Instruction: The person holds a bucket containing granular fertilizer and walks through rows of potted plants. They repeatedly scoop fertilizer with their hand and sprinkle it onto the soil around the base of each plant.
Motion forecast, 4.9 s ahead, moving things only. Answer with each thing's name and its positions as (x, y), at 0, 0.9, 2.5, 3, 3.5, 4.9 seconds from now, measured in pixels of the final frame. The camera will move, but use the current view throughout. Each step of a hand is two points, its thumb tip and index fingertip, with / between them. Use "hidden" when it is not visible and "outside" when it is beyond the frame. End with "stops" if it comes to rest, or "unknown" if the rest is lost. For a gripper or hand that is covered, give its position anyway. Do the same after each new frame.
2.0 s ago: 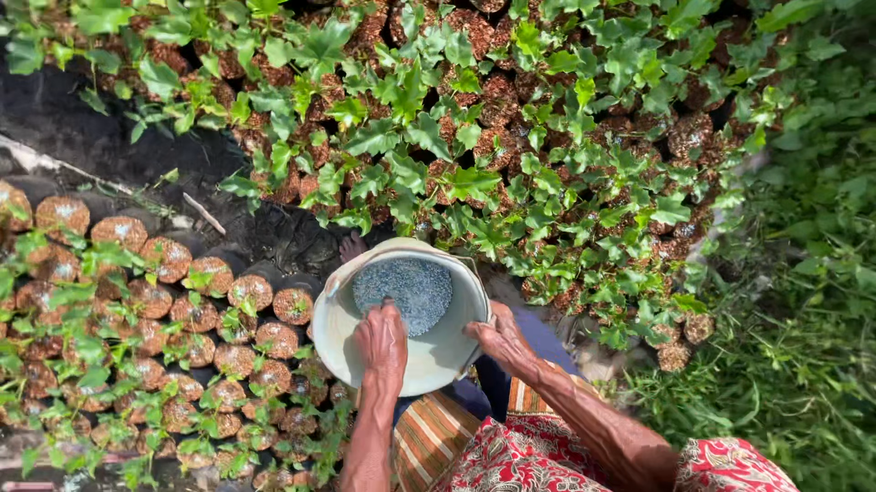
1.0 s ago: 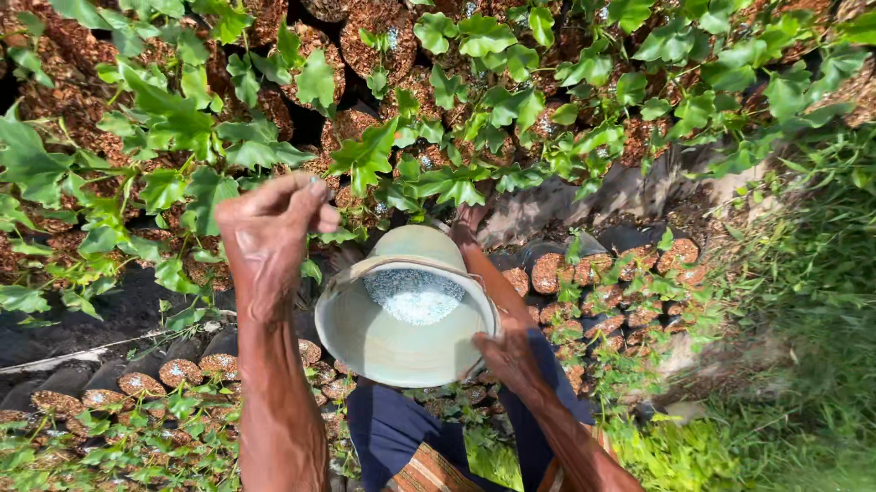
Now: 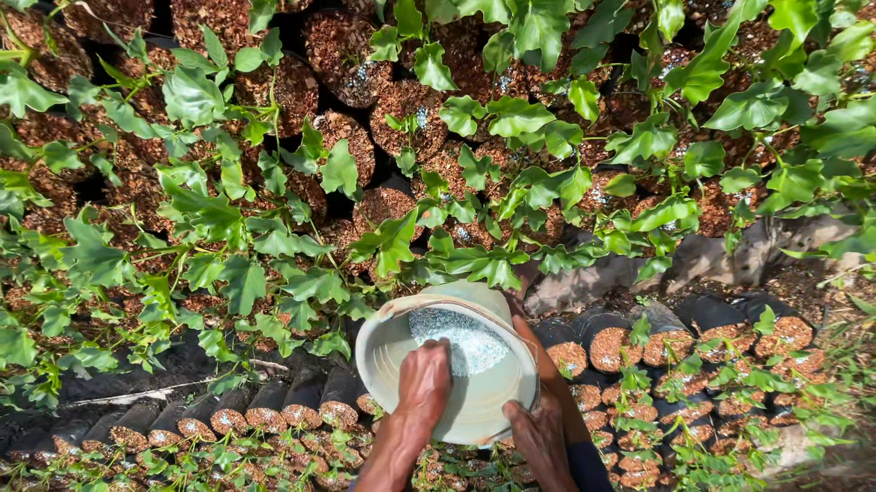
pale green plastic bucket of fertilizer: (446, 362) (443, 355) (409, 380) (431, 366) (449, 355) (424, 353)
left hand: (428, 363)/(447, 360) (377, 144)/(374, 139) (393, 367)/(403, 359) outside (187, 89)/(188, 77) (248, 127)/(254, 126)
right hand: (510, 409)/(513, 398) (506, 406)/(510, 355) (476, 434)/(479, 428) unknown

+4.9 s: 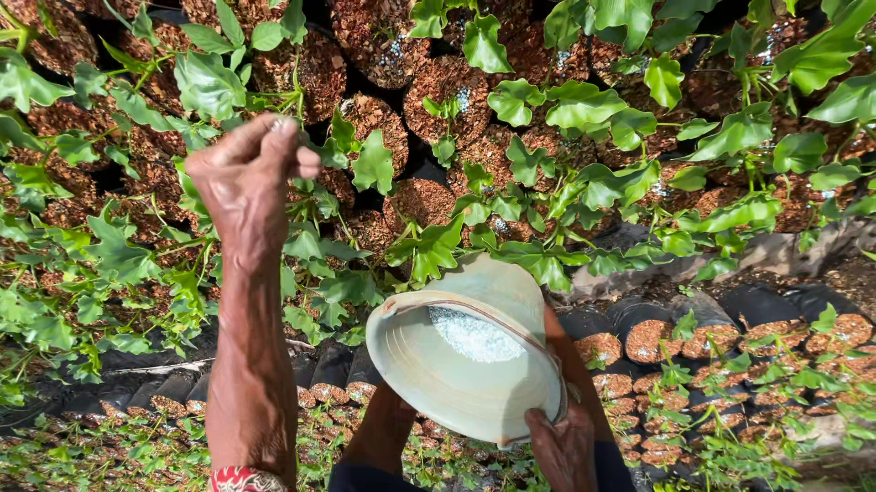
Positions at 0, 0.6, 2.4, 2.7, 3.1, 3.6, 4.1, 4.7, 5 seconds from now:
left hand: (287, 126)/(292, 122) (240, 65)/(226, 59) unknown
right hand: (533, 420)/(537, 401) (533, 422)/(561, 390) (536, 427)/(547, 396) (536, 427)/(559, 399) (521, 428)/(536, 373) (527, 423)/(530, 387) (537, 424)/(539, 394) (546, 413)/(561, 362) (544, 412)/(559, 364)

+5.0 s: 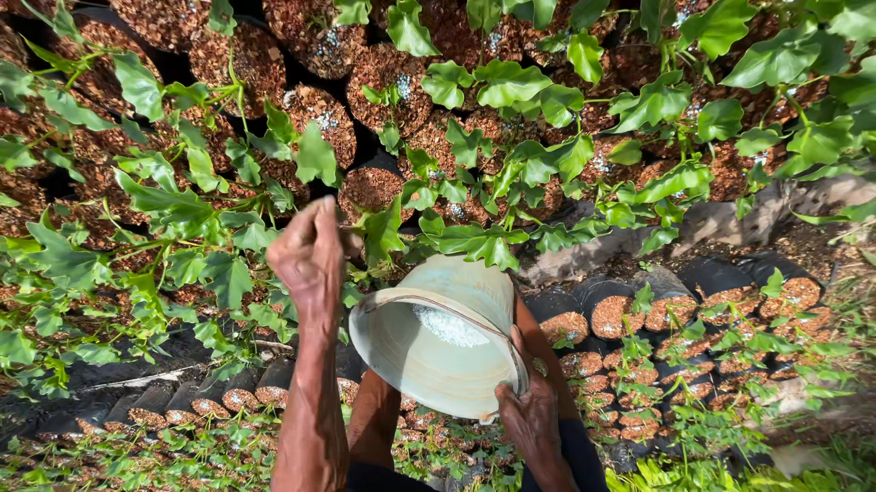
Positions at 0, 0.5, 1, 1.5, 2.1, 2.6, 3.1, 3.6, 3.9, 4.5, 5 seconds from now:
pale green plastic bucket of fertilizer: (438, 338) (436, 332) (436, 328) (428, 313) (424, 318) (441, 320) (436, 315) (442, 313) (447, 311) (442, 314) (426, 306)
left hand: (331, 212)/(344, 212) (441, 328)/(448, 328) (406, 274)/(415, 265) outside (407, 63)/(399, 73) (449, 310)/(453, 314) (323, 2)/(330, 3) unknown
right hand: (499, 382)/(515, 336) (500, 386)/(502, 352) (494, 379)/(505, 321) (480, 373)/(489, 311) (492, 311)/(503, 276) (507, 372)/(520, 313) (507, 370)/(516, 303) (507, 327)/(509, 280) (519, 365)/(532, 300) (503, 362)/(512, 346) (498, 366)/(513, 305)

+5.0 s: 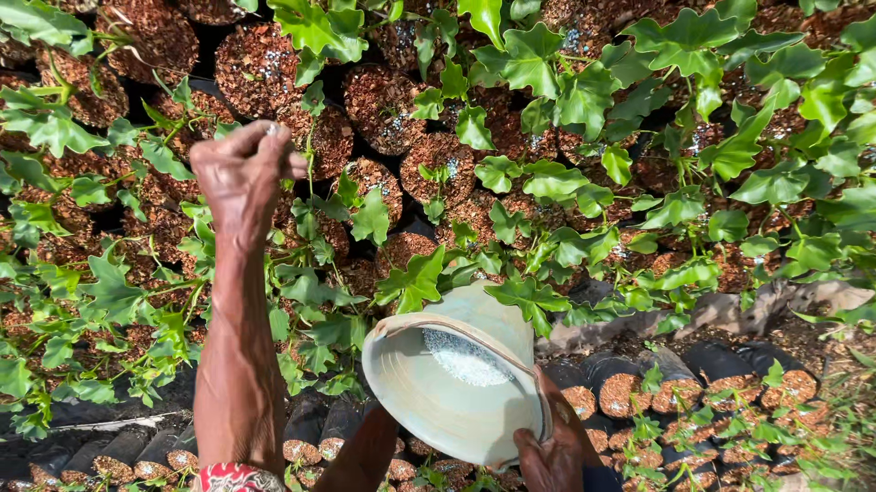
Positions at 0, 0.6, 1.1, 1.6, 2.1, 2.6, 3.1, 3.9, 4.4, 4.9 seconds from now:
pale green plastic bucket of fertilizer: (456, 373) (470, 367) (475, 390) (468, 393) (466, 390) (466, 387) (474, 392) (464, 379) (460, 392) (466, 395)
left hand: (284, 128)/(293, 134) (231, 38)/(252, 57) (464, 357)/(448, 338) (462, 376)/(468, 372) (408, 253)/(414, 250) (303, 86)/(332, 49) (458, 380)/(468, 379) (161, 108)/(163, 116) (283, 269)/(289, 269) (401, 366)/(440, 356)
right hand: (526, 441)/(541, 379) (530, 439)/(559, 383) (529, 456)/(535, 442) (522, 463)/(523, 457) (524, 457)/(541, 412) (526, 456)/(533, 439) (529, 451)/(532, 431) (517, 443)/(528, 416) (510, 453)/(522, 423) (515, 460)/(524, 440)

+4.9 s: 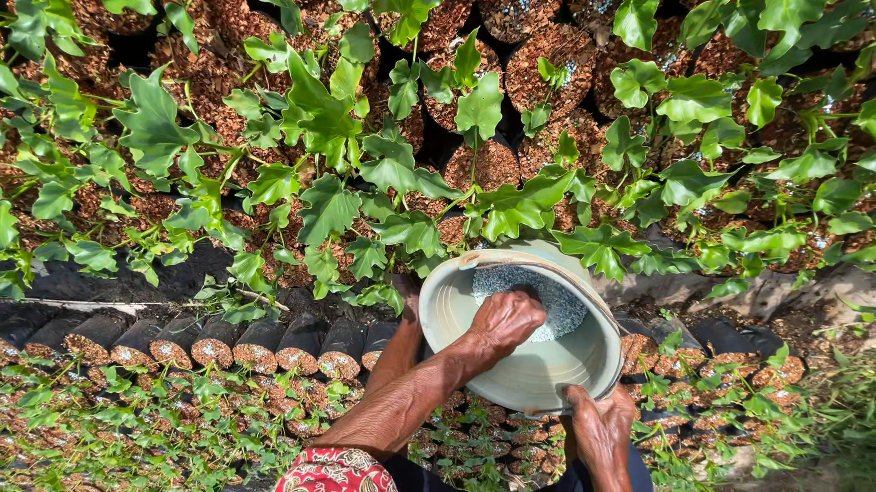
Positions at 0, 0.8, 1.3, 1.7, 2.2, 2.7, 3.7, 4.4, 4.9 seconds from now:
left hand: (458, 289)/(493, 287) outside (519, 325)/(510, 336) (530, 334)/(545, 336) (353, 61)/(355, 73) (499, 284)/(507, 281) (457, 19)/(455, 46) (518, 329)/(508, 341) (526, 325)/(529, 332)

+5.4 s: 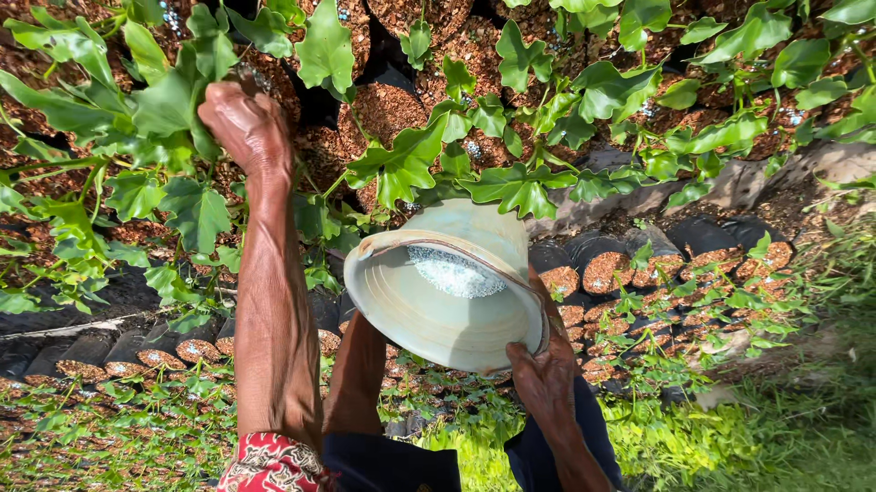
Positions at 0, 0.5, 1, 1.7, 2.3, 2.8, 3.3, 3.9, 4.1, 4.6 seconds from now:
pale green plastic bucket of fertilizer: (446, 287) (449, 292) (462, 308) (463, 308) (478, 295) (494, 296) (484, 294) (487, 300) (473, 298) (469, 300)
left hand: (225, 88)/(247, 106) (438, 304)/(443, 315) (448, 314)/(449, 313) (326, 200)/(339, 224) (437, 305)/(441, 301) (477, 306)/(474, 312) (434, 185)/(439, 191) (450, 270)/(455, 269) (471, 311)/(473, 311) (486, 302)/(488, 303)
right hand: (514, 354)/(527, 314) (519, 350)/(522, 325) (533, 377)/(533, 365) (528, 366)/(528, 329) (530, 351)/(536, 328) (546, 362)/(556, 305) (542, 361)/(553, 307) (539, 361)/(549, 312) (534, 358)/(544, 323) (541, 357)/(538, 334)

